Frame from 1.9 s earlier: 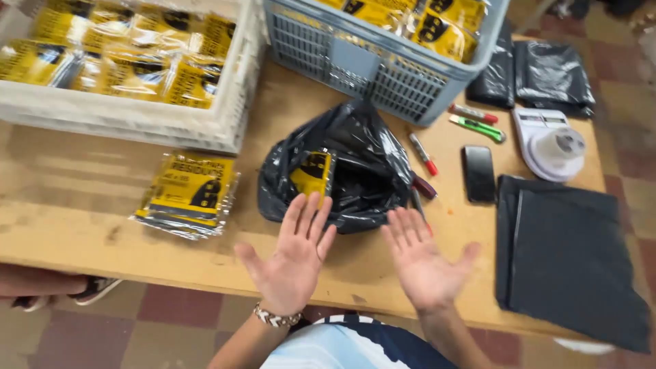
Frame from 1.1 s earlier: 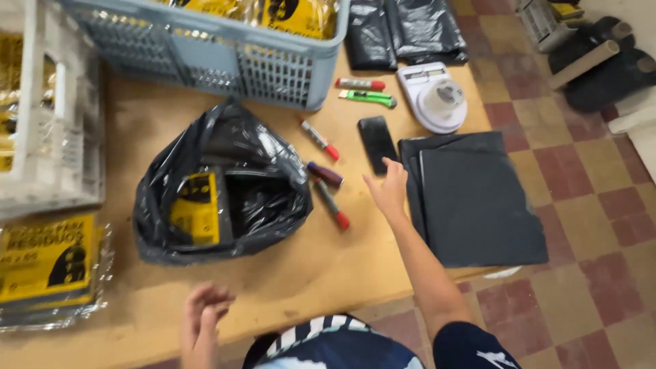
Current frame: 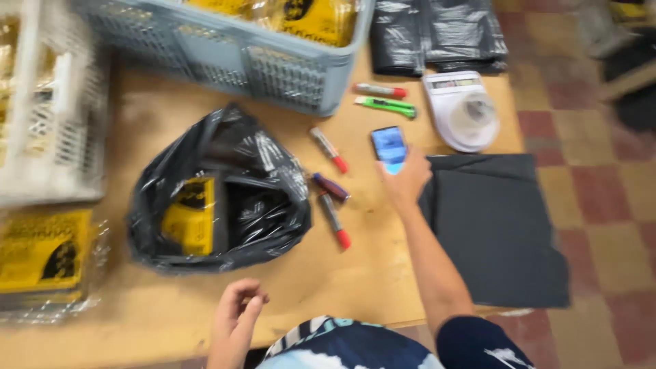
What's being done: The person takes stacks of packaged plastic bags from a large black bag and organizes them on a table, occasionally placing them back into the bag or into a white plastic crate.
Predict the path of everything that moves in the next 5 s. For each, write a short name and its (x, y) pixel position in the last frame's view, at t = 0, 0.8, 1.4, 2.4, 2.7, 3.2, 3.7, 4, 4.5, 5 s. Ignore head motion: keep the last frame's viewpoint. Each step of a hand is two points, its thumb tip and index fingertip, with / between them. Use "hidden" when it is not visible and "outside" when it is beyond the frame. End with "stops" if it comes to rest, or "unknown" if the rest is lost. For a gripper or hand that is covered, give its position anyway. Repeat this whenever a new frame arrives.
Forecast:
bunch of yellow trash bag packs: (41, 258) (44, 262) (81, 255) (90, 285) (90, 332) (181, 311) (181, 310) (146, 339) (185, 307) (114, 368)
left hand: (258, 298)/(258, 287) (51, 258)/(28, 254) (19, 278)/outside (8, 329)/outside (42, 362)/(25, 347) (144, 325)/(121, 327) (141, 338)/(129, 341) (114, 354)/(116, 345) (130, 343)/(123, 333) (67, 357)/(105, 328)
right hand: (378, 164)/(404, 152) (130, 289)/(120, 282) (73, 278)/(96, 256) (81, 294)/(106, 272) (71, 351)/(93, 348) (190, 322)/(203, 316) (190, 316)/(206, 302) outside (209, 299)/(214, 294) outside

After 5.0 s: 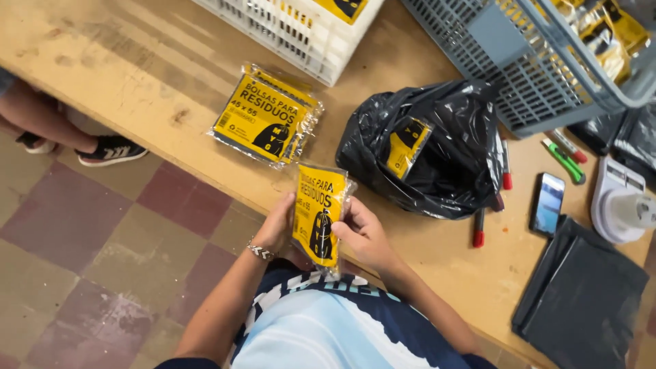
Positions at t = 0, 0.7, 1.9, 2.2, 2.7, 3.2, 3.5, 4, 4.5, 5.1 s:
bunch of yellow trash bag packs: (320, 215) (333, 202) (331, 209) (331, 209) (331, 209) (331, 209) (331, 209) (331, 209) (340, 210) (368, 229)
bunch of yellow trash bag packs: (263, 117) (263, 117) (294, 126) (325, 176) (415, 260) (412, 250) (413, 249) (407, 249) (418, 250) (418, 250)
left hand: (301, 186)/(302, 183) (271, 146)/(259, 132) (268, 120)/(263, 105) (298, 146)/(295, 144) (399, 255)/(395, 250) (394, 252)/(388, 236) (392, 250)/(388, 234) (341, 214)/(337, 199) (317, 203)/(313, 192) (341, 222)/(337, 209)
right hand: (324, 225)/(330, 224) (354, 206)/(364, 199) (306, 136)/(327, 119) (350, 184)/(353, 194) (450, 277)/(449, 278) (439, 264)/(439, 260) (438, 264)/(440, 260) (437, 259)/(446, 253) (358, 224)/(376, 213) (385, 241)/(392, 241)

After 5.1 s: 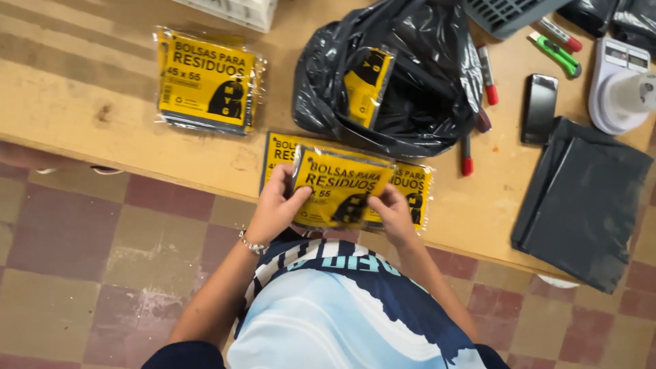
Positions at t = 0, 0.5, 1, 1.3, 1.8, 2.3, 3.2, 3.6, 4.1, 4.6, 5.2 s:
bunch of yellow trash bag packs: (340, 189) (393, 191) (395, 190) (395, 190) (395, 190) hidden hidden hidden hidden hidden hidden
yellow trash bag pack: (282, 159) (282, 159) (288, 165) (222, 88) (225, 93) (383, 191) (394, 192) (394, 192) (394, 192) hidden hidden
yellow trash bag pack: (208, 82) (208, 82) (208, 82) (208, 82) (208, 82) (208, 82) (218, 90) (207, 86) (246, 155) (395, 194) (391, 194)
left hand: (309, 189)/(301, 177) (343, 173)/(335, 161) (260, 154)/(254, 144) (188, 75)/(172, 64) (190, 80)/(178, 71) (350, 196)/(349, 182) (187, 89)/(175, 92) (185, 90)/(171, 85) (212, 154)/(198, 149) (375, 191)/(365, 182) (198, 97)/(165, 91)
right hand: (361, 197)/(368, 196) (424, 192)/(439, 188) (304, 178)/(325, 149) (249, 110)/(258, 95) (242, 99)/(265, 87) (423, 195)/(421, 194) (242, 124)/(250, 96) (234, 105)/(242, 84) (259, 160)/(276, 140) (434, 205)/(436, 199) (358, 175)/(361, 163)

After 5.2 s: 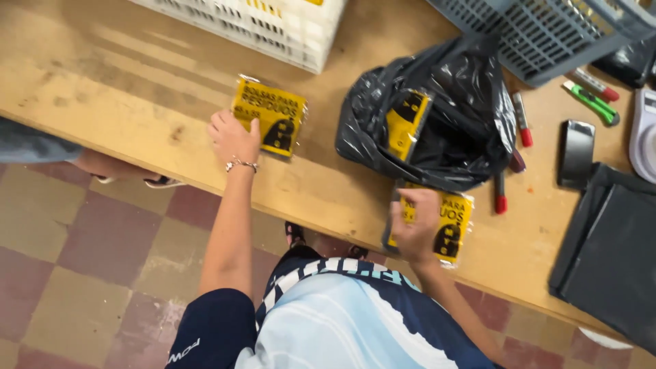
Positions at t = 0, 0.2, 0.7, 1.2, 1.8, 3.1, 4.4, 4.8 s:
yellow trash bag pack: (268, 117) (274, 120) (248, 160) (253, 161) (256, 194) hidden hidden hidden
stack of yellow trash bag packs: hidden outside outside (271, 57) (242, 154) (314, 207) (446, 231) (450, 243)
left hand: (256, 124)/(230, 118) (250, 129)/(243, 128) (234, 171)/(228, 163) (233, 170)/(228, 163) (242, 173)/(233, 161) (297, 204)/(287, 195) (412, 226)/(410, 215) (454, 219)/(425, 198)
right hand: (396, 200)/(400, 189) (313, 103)/(312, 93) outside unknown

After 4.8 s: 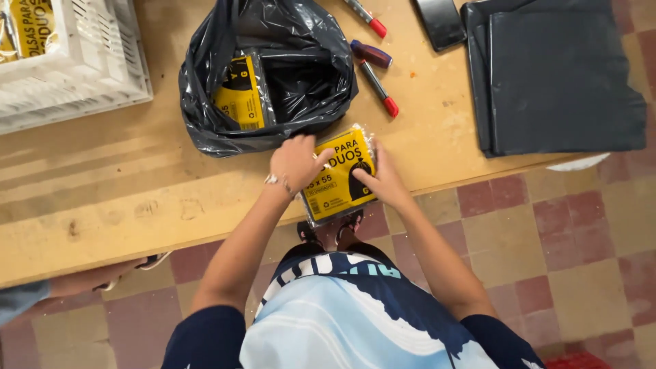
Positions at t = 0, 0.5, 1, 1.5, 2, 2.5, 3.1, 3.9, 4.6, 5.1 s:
large black plastic bag: (269, 76) (269, 76) (269, 76) (269, 76) (256, 81) (260, 74) (252, 79) (217, 89) (248, 58) (287, 56)
stack of yellow trash bag packs: (338, 176) (376, 198) (306, 94) (299, 104) (279, 121) (274, 120) hidden hidden hidden hidden
left hand: (336, 150)/(311, 146) (352, 184)/(335, 182) (259, 76)/(255, 79) (300, 90)/(284, 109) (328, 152)/(323, 150) (323, 129)/(324, 119) (306, 87)/(309, 62) (284, 88)/(271, 61) (174, 114)/(160, 109) (186, 78)/(171, 73)
right hand: (351, 171)/(376, 144) (358, 205)/(361, 210) (301, 92)/(313, 77) (302, 74)/(320, 76) (292, 94)/(306, 92) (329, 66)/(356, 26) (286, 49)/(253, 11) (252, 93)/(226, 103) (367, 57)/(364, 37) (299, 5)/outside

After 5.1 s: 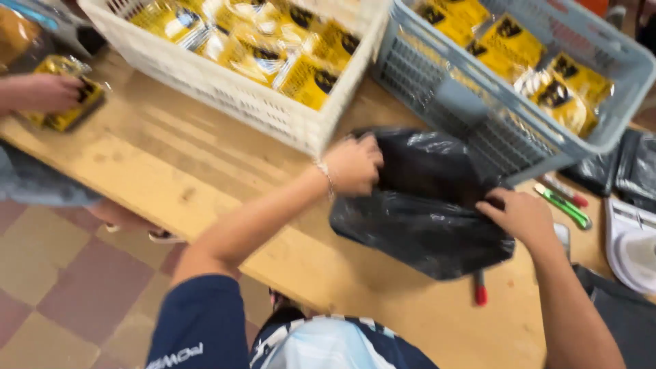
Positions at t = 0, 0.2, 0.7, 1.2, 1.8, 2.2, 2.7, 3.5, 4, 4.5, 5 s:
large black plastic bag: (422, 203) (414, 211) (431, 201) (431, 201) (431, 201) (431, 201) (431, 201) (418, 200) (407, 197) (430, 196) (444, 177)
stack of yellow trash bag packs: (256, 56) (256, 56) (256, 56) (252, 70) (239, 31) (253, 42) (272, 179) (275, 172) stops
left hand: (376, 188)/(367, 177) (341, 220)/(340, 202) (224, 214)/(221, 218) (213, 213)/(210, 224) (219, 213)/(212, 221) (194, 184)/(218, 186) (258, 178)/(252, 169) (381, 211)/(382, 206) (358, 191)/(353, 186) (358, 191)/(357, 188) (388, 182)/(390, 176)
right hand: (479, 200)/(484, 198) (400, 144)/(404, 139) (230, 54)/(254, 33) (237, 65)/(254, 52) (237, 32)/(262, 5) (252, 33)/(269, 31) (268, 179)/(290, 188) (426, 219)/(422, 218) (456, 261)/(461, 224) (501, 199)/(477, 189) (472, 211)/(475, 200)

